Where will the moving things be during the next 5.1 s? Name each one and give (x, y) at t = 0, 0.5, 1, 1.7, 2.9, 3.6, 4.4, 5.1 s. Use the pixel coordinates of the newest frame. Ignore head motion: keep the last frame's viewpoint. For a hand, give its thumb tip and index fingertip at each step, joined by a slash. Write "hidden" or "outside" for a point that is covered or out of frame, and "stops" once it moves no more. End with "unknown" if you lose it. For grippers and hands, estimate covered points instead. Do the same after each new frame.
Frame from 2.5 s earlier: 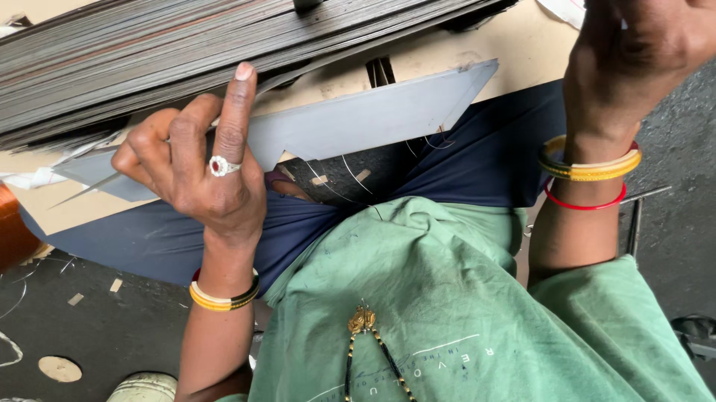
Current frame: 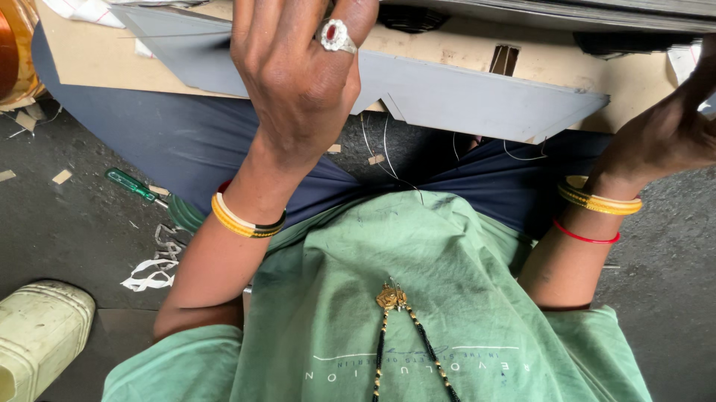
grey notched steel lamination strip: (392, 76) (392, 76) (392, 76) (392, 76) (389, 71) (379, 65) outside outside

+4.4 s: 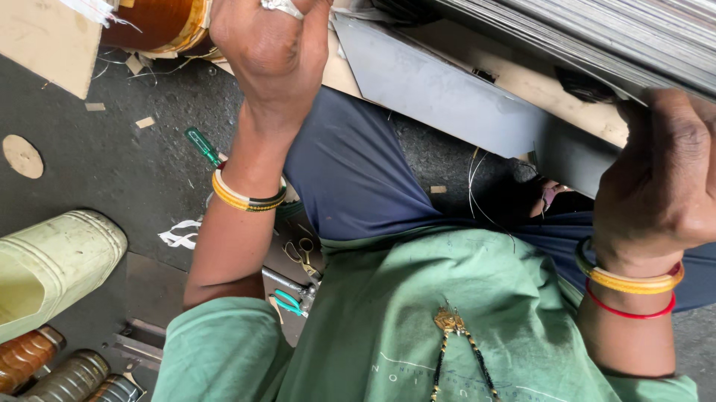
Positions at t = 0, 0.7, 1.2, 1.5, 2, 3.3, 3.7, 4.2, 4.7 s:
grey notched steel lamination strip: (548, 47) (562, 48) (549, 62) (542, 66) (565, 74) hidden hidden hidden hidden
grey notched steel lamination strip: (535, 128) (535, 128) (535, 128) (535, 128) (535, 128) (529, 136) (526, 131) (560, 142) (667, 126)
left hand: outside/(297, 33) outside/(288, 8) (329, 6)/outside (404, 24)/outside (534, 65)/(557, 60) (502, 152)/(524, 96) (494, 158)/(513, 105) (492, 132)/(506, 127) (563, 105)/(587, 107)
right hand: (649, 128)/(652, 108) (677, 137)/(684, 119) (677, 136)/(693, 122) (680, 137)/(686, 135) (660, 117)/(669, 131) (521, 172)/(572, 131) (525, 162)/(568, 129) (609, 201)/(625, 170) unknown

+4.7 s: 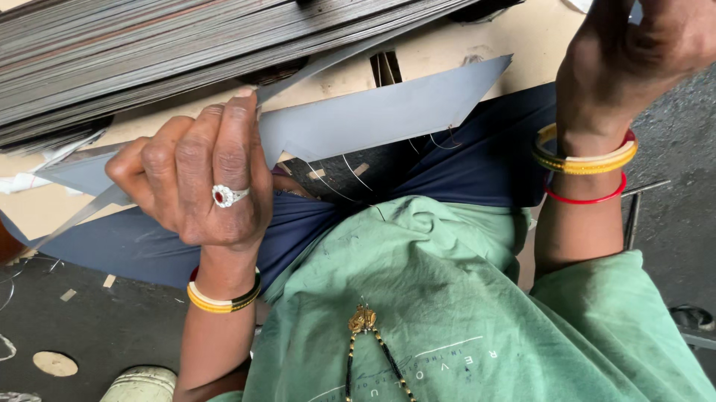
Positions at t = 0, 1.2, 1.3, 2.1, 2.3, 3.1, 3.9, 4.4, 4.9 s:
grey notched steel lamination strip: (330, 58) (284, 56) (284, 55) (273, 61) (272, 63) hidden hidden hidden hidden
grey notched steel lamination strip: (289, 130) (289, 130) (289, 130) (289, 130) (289, 130) (289, 117) (211, 129) (201, 50) (187, 71)
left hand: (248, 101)/(249, 97) (241, 62)/(238, 70) (244, 59)/(240, 71) (189, 92)/(176, 101) (177, 96)/(168, 99) (303, 141)/(269, 101) (38, 174)/(20, 178) unknown

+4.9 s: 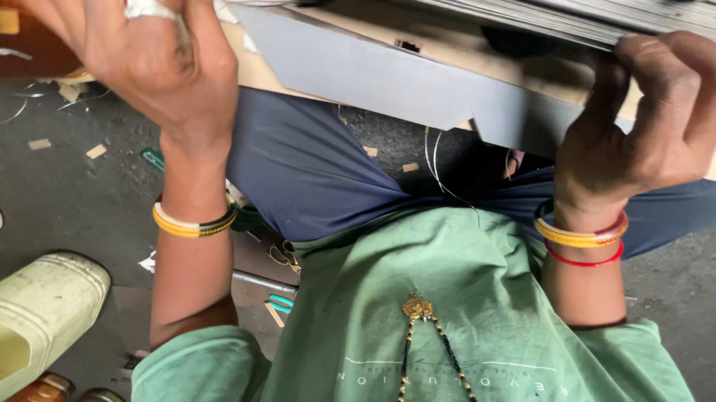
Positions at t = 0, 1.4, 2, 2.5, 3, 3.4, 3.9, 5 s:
grey notched steel lamination strip: (492, 20) (517, 23) (495, 26) (492, 21) (498, 24) hidden hidden hidden
grey notched steel lamination strip: (475, 97) (475, 97) (475, 97) (475, 97) (475, 97) (469, 95) (469, 87) (454, 100)
left hand: outside (485, 22)/(508, 6) outside outside outside (452, 116)/(466, 51) (447, 118)/(453, 58) (405, 102)/(425, 92)
right hand: (623, 66)/(632, 47) (604, 33)/(610, 60) (609, 68)/(614, 57) (608, 71)/(619, 61) (688, 97)/(701, 74) (473, 140)/(522, 91) (477, 136)/(512, 83) (531, 148)/(543, 114)

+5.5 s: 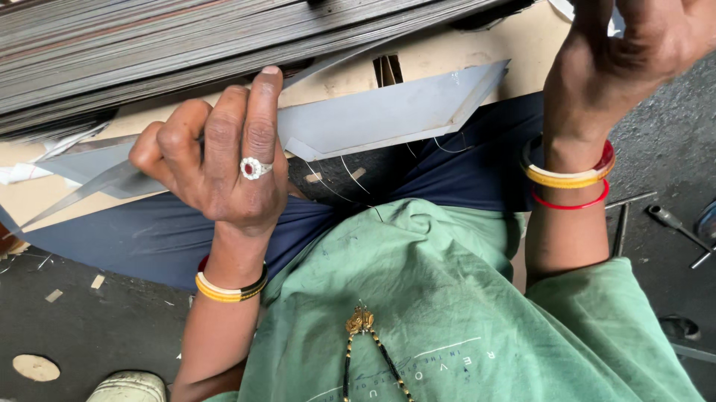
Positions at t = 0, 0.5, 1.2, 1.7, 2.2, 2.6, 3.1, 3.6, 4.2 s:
grey notched steel lamination strip: (324, 61) (343, 83) (345, 57) (314, 52) (292, 52) (277, 57) (273, 59) (271, 60) (281, 55)
left hand: (274, 89)/(270, 74) (298, 108)/(297, 90) (300, 69)/(302, 53) (271, 67)/(265, 56) (251, 59)/(250, 57) (186, 76)/(175, 67) (177, 88)/(167, 80) (176, 82)/(160, 74) (182, 96)/(175, 76)

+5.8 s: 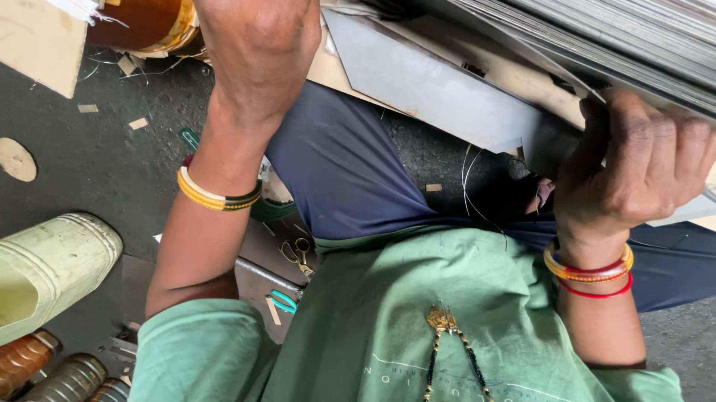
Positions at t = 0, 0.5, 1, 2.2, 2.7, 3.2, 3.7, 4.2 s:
grey notched steel lamination strip: (526, 45) (538, 48) (535, 47) (607, 73) (602, 76) (560, 61) (559, 67) (555, 70)
right hand: (599, 126)/(607, 106) (616, 114)/(620, 97) (617, 117)/(615, 93) (668, 92)/(673, 124) (645, 111)/(656, 121) (672, 136)/(692, 117) (700, 121)/(700, 128) (703, 131)/(705, 136)

